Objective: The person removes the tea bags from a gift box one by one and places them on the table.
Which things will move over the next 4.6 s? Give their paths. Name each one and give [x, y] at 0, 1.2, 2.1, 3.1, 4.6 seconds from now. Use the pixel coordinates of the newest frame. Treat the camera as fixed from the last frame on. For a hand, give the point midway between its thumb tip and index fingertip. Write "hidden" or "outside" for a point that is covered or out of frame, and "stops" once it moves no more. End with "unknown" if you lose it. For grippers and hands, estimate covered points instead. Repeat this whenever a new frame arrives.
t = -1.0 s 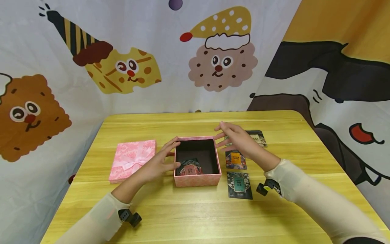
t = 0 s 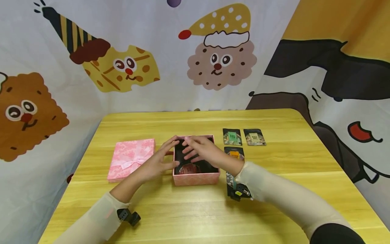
pink and black tea bag: [189, 168] [189, 168] [186, 163] [186, 158] [199, 149]
right hand: [184, 142] [184, 153] [185, 156] [181, 155] [197, 141]

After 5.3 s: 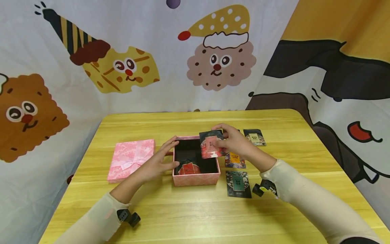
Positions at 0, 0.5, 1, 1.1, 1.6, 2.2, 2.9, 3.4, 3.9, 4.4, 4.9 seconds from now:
pink and black tea bag: [212, 144] [226, 141] [242, 142] [245, 143] [254, 149] [260, 156] [259, 159] stops
right hand: [212, 136] [227, 133] [244, 134] [247, 134] [257, 140] [263, 147] [265, 152] [267, 150] [268, 147] [262, 145] [254, 143]

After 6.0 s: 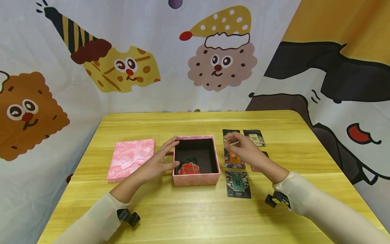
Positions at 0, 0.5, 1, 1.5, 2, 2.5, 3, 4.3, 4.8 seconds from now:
right hand: [226, 143] [213, 142] [207, 141] [195, 144] [186, 146] [182, 150] [182, 154] [182, 160] [183, 162]

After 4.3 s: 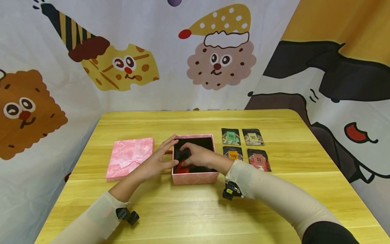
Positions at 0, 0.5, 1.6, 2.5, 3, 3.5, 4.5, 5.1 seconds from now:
red and black tea bag: [185, 165] [184, 163] [187, 159] [200, 149] [212, 148] [228, 149] [252, 157] [259, 166]
right hand: [181, 159] [182, 161] [183, 154] [196, 142] [210, 141] [227, 141] [250, 149] [257, 158]

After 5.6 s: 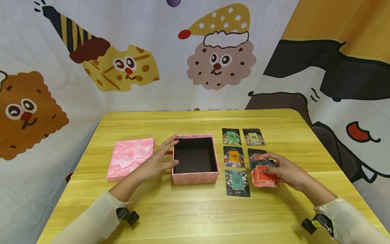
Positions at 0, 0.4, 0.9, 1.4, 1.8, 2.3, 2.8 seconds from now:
red and black tea bag: [264, 174] [266, 181] [266, 184] stops
right hand: [262, 165] [264, 172] [265, 176] [266, 176] [267, 177] [266, 172] [253, 161]

